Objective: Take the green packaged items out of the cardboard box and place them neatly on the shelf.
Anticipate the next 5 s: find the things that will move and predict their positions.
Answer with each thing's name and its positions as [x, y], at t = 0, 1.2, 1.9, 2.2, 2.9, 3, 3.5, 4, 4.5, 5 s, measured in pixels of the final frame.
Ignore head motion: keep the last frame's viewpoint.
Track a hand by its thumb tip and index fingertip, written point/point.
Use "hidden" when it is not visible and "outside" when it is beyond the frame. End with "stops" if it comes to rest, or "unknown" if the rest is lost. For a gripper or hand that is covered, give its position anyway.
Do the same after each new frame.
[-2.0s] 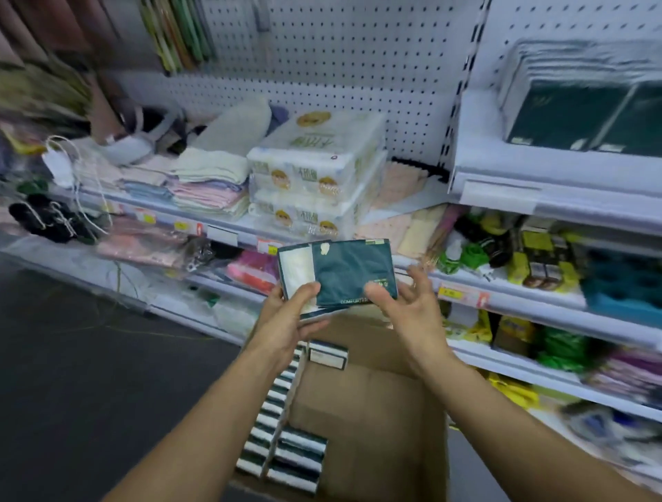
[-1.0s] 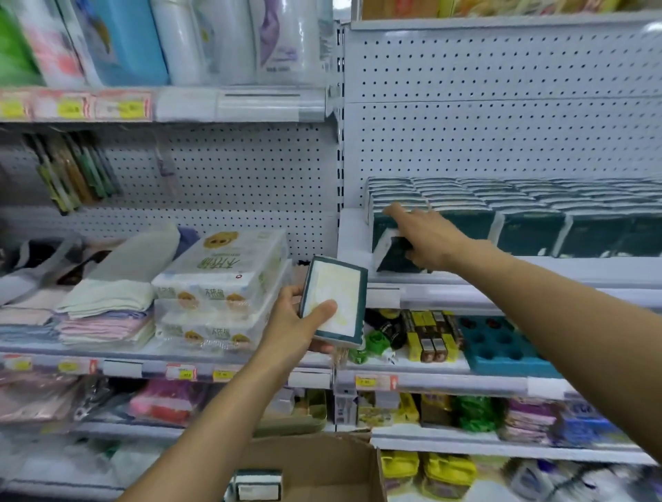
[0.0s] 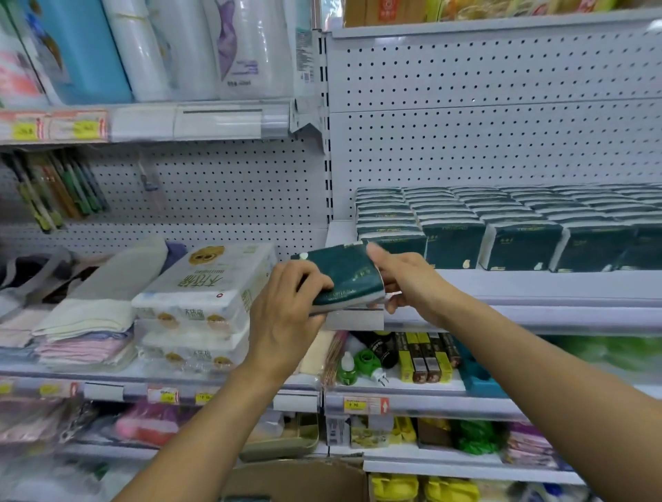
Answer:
green tissue pack: [341, 275] [480, 257] [452, 254] [444, 253] [458, 251] stops
left hand: [318, 306]/[323, 281] [380, 266]/[350, 228] [381, 258]/[371, 218] [382, 256]/[372, 218] [354, 345]/[341, 289] [329, 381]/[314, 325] outside outside outside outside
right hand: [369, 246]/[365, 288] [496, 258]/[502, 262] [464, 269]/[470, 233] [459, 269]/[457, 231] [392, 334]/[400, 290] [366, 379]/[373, 330] outside outside outside outside

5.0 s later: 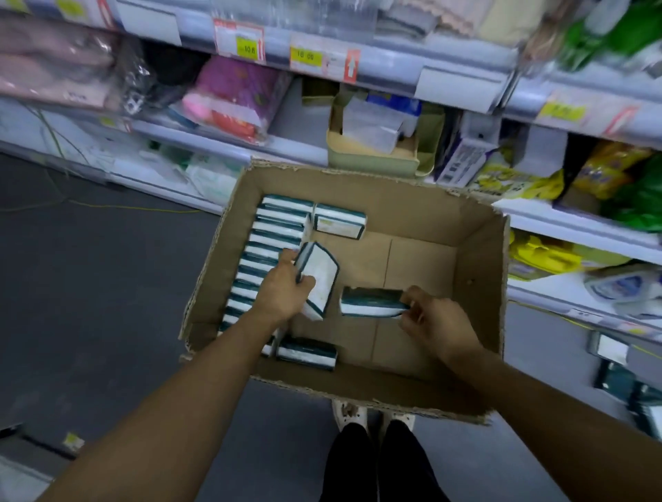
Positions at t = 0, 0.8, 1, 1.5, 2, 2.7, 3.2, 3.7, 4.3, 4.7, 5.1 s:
green tissue pack: [372, 302] outside hidden hidden hidden hidden hidden hidden hidden hidden hidden
green tissue pack: [317, 279] outside hidden hidden hidden hidden hidden hidden hidden hidden hidden
left hand: [308, 274]/[300, 250] outside unknown
right hand: [400, 314]/[400, 302] outside outside unknown

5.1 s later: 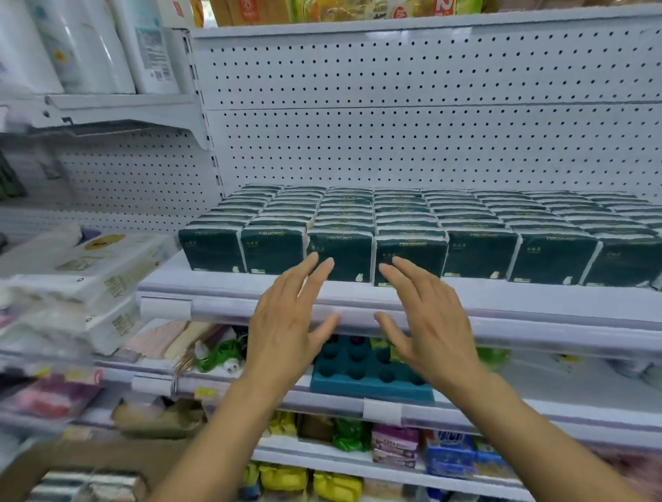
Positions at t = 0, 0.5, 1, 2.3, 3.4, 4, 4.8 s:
green tissue pack: hidden [112, 492] [112, 492] [100, 494] outside [498, 337] [491, 267]
green tissue pack: hidden hidden outside [53, 497] outside [368, 361] [431, 298]
left hand: [338, 312]/[326, 261] [191, 463]/[172, 401] outside/[7, 490] outside outside/[230, 492] [363, 348]/[360, 295] [424, 285]/[415, 252]
right hand: [380, 311]/[387, 268] [233, 456]/[232, 395] outside/[80, 460] outside/[124, 489] outside [508, 324]/[534, 312] [481, 274]/[474, 242]

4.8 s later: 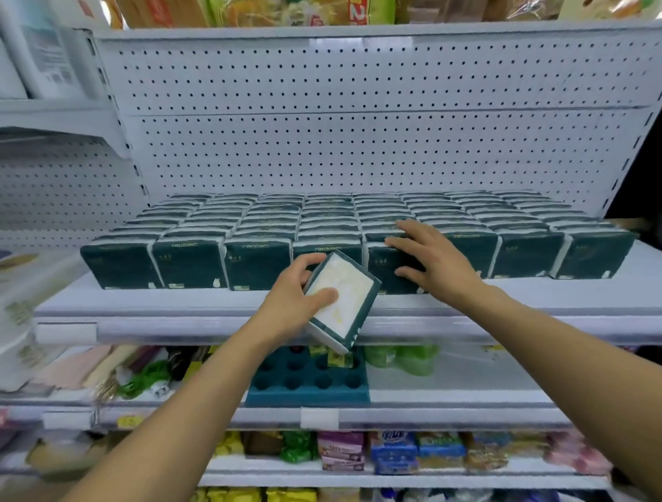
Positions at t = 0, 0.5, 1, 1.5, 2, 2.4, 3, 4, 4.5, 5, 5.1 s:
green tissue pack: [340, 300] [354, 278] [421, 235] [465, 294] [480, 269] [461, 261] [464, 255] stops
left hand: [335, 288]/[328, 255] [339, 266]/[331, 239] [365, 231]/[372, 241] [432, 291]/[439, 268] [380, 287]/[392, 241] [369, 281]/[390, 237] [408, 294]/[393, 246] outside outside outside outside
right hand: [398, 273]/[391, 242] [406, 276]/[387, 231] [429, 246]/[427, 241] [473, 297]/[468, 253] [489, 281]/[489, 246] [468, 272]/[467, 240] [451, 290]/[452, 250] outside outside outside outside

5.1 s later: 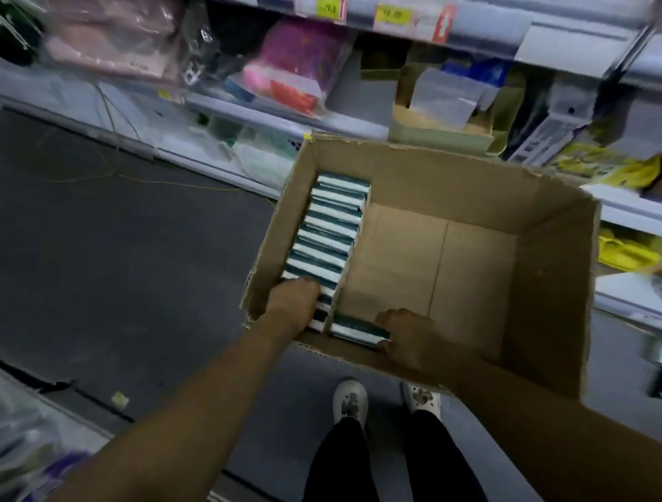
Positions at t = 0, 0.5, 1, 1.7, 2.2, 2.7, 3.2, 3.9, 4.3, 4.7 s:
green tissue pack: [359, 331] [360, 331] [513, 284] hidden hidden hidden hidden hidden hidden hidden
green tissue pack: [316, 293] [316, 285] [414, 280] hidden hidden hidden hidden hidden hidden hidden
left hand: [310, 295]/[313, 298] [310, 292]/[314, 288] [400, 252]/[394, 233] unknown
right hand: [376, 339]/[373, 322] [378, 334]/[377, 326] [529, 315]/[523, 293] unknown

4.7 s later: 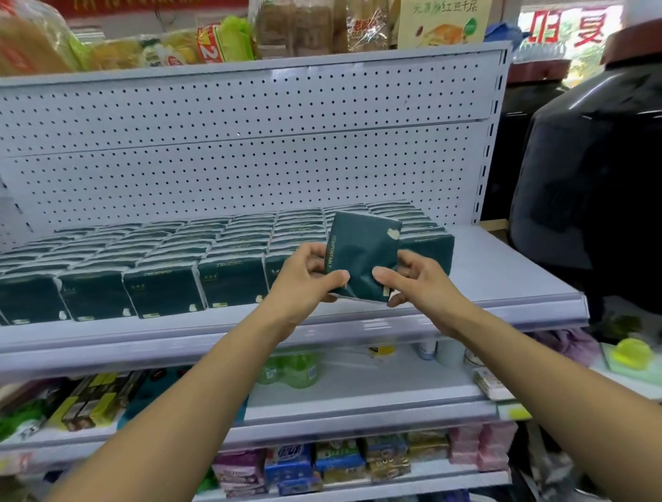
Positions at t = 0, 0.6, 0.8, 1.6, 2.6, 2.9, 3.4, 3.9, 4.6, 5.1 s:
green tissue pack: [363, 257] [445, 274] [433, 272] [424, 264] hidden hidden hidden hidden hidden hidden
left hand: [346, 273]/[337, 254] [367, 272]/[367, 237] [354, 281]/[359, 236] [358, 275]/[359, 232] outside outside outside outside outside outside
right hand: [374, 272]/[375, 257] [456, 274]/[453, 251] [441, 277]/[440, 246] [426, 268]/[429, 232] outside outside outside outside outside outside

